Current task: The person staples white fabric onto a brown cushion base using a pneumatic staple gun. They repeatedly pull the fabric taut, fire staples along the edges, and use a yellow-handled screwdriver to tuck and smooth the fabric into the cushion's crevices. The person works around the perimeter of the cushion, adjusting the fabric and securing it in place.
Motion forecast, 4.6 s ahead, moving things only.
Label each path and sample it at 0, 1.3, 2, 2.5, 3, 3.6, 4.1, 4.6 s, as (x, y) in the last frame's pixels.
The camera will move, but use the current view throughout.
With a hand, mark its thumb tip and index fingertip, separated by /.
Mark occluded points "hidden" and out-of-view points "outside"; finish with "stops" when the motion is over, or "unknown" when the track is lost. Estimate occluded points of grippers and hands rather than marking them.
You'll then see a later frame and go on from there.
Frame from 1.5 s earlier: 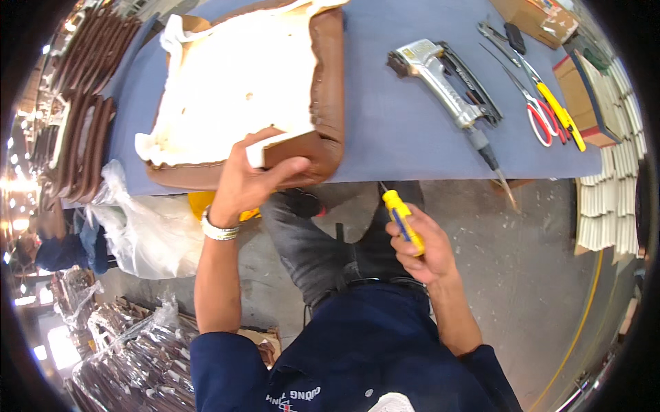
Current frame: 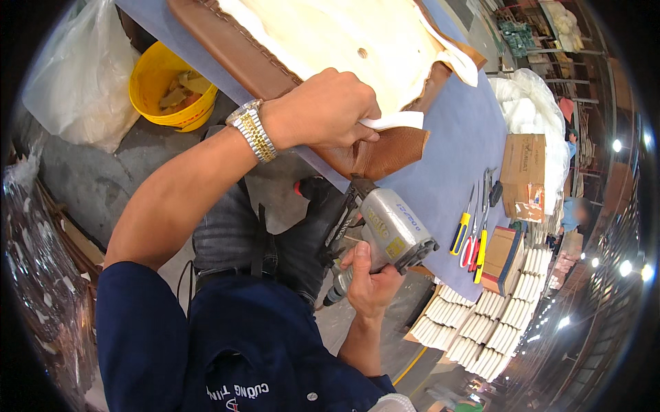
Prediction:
brown seat cushion with wooden base and white padding: (330, 54) (337, 63) (332, 56) (331, 54) (323, 54) (317, 56) (318, 59) (319, 54)
silver pneumatic staple gun: (379, 235) (367, 248) (368, 247) (371, 236) (365, 246) (371, 232) (366, 216) (367, 225)
left hand: (368, 140)/(353, 122) (322, 146)/(340, 118) (359, 144)/(340, 111) (364, 131)/(331, 110) (371, 131)/(340, 115) (365, 135)/(343, 121) (362, 130)/(336, 114) (368, 133)/(345, 120)
right hand: (354, 245)/(371, 228) (349, 262)/(357, 238) (355, 262)/(362, 234) (348, 248)/(356, 220) (339, 253)/(364, 225) (334, 236)/(357, 207) (330, 227)/(345, 204) (333, 230)/(352, 201)

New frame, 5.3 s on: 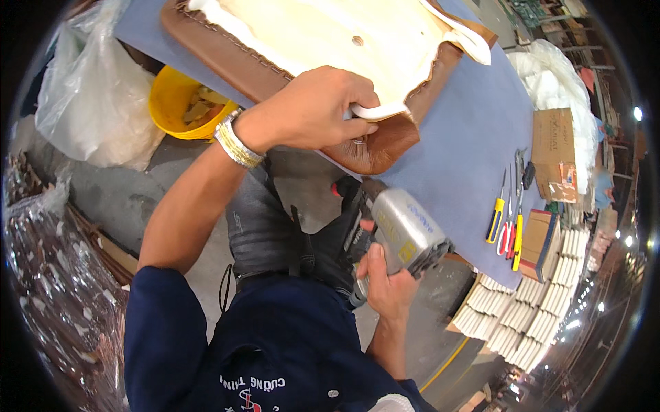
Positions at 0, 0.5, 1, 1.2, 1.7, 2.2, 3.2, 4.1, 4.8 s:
brown seat cushion with wooden base and white padding: (330, 51) (351, 59) (339, 60) (334, 59) (330, 60) (327, 59) (348, 33) (332, 39) (334, 47)
silver pneumatic staple gun: (397, 232) (372, 249) (391, 243) (392, 233) (387, 227) (391, 220) (471, 174) stops
yellow-handled screwdriver: (497, 212) (497, 212) (497, 212) (497, 212) (497, 212) (497, 212) (504, 199) (428, 202) (399, 206)
left hand: (364, 130)/(371, 117) (377, 145)/(352, 124) (365, 141)/(351, 123) (359, 127)/(350, 112) (340, 125)/(351, 111) (354, 123)/(354, 115) (416, 127)/(389, 97) (399, 115)/(388, 93) (392, 124)/(382, 104)
right hand: (374, 245)/(379, 219) (354, 269)/(359, 250) (370, 259)/(384, 229) (361, 251)/(376, 219) (359, 241)/(378, 212) (358, 235)/(373, 203) (497, 202)/(502, 200) (430, 229)/(435, 197) (390, 232)/(402, 206)

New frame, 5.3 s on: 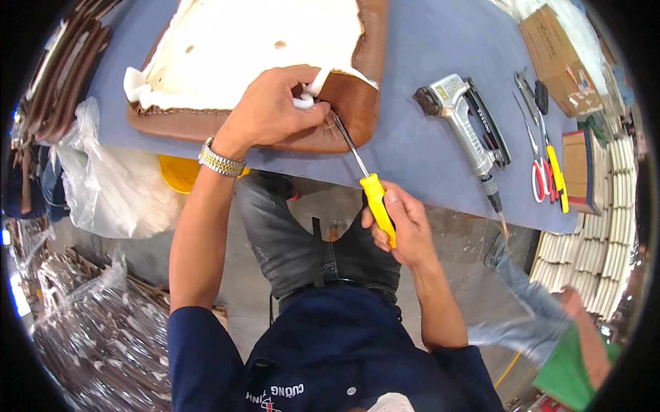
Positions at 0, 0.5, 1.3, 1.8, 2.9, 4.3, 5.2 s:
brown seat cushion with wooden base and white padding: (263, 51) (272, 47) (250, 63) (251, 73) (243, 56) (244, 64) (276, 22)
yellow-handled screwdriver: (372, 191) (381, 240) (397, 168) (382, 190) (422, 231) (377, 180) (413, 233)
left hand: (324, 109)/(321, 91) (328, 88)/(314, 93) (344, 100)/(305, 92) (335, 119)/(317, 99) (342, 111)/(331, 89) (339, 100)/(323, 89) (379, 124)/(336, 106)
right hand: (389, 191)/(364, 185) (381, 252)/(382, 228) (429, 211)/(406, 175) (387, 220)/(395, 191) (432, 244)/(435, 213) (393, 190)/(390, 171) (412, 245)/(419, 224)

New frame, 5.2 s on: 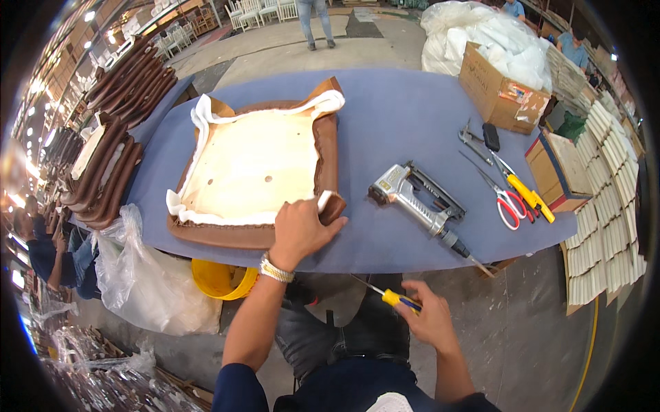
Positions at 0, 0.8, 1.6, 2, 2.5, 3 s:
yellow-handled screwdriver: (392, 298) (477, 182) stops
left hand: (345, 223)/(312, 217) (264, 197)/(257, 196) (214, 290)/(209, 291) (301, 237)/(273, 201) (308, 222)/(293, 224) (307, 222)/(293, 230)
right hand: (396, 308)/(400, 290) (407, 210)/(416, 184) (415, 190)/(424, 169) (416, 189)/(424, 172) (308, 235)/(300, 200) (313, 238)/(317, 219)

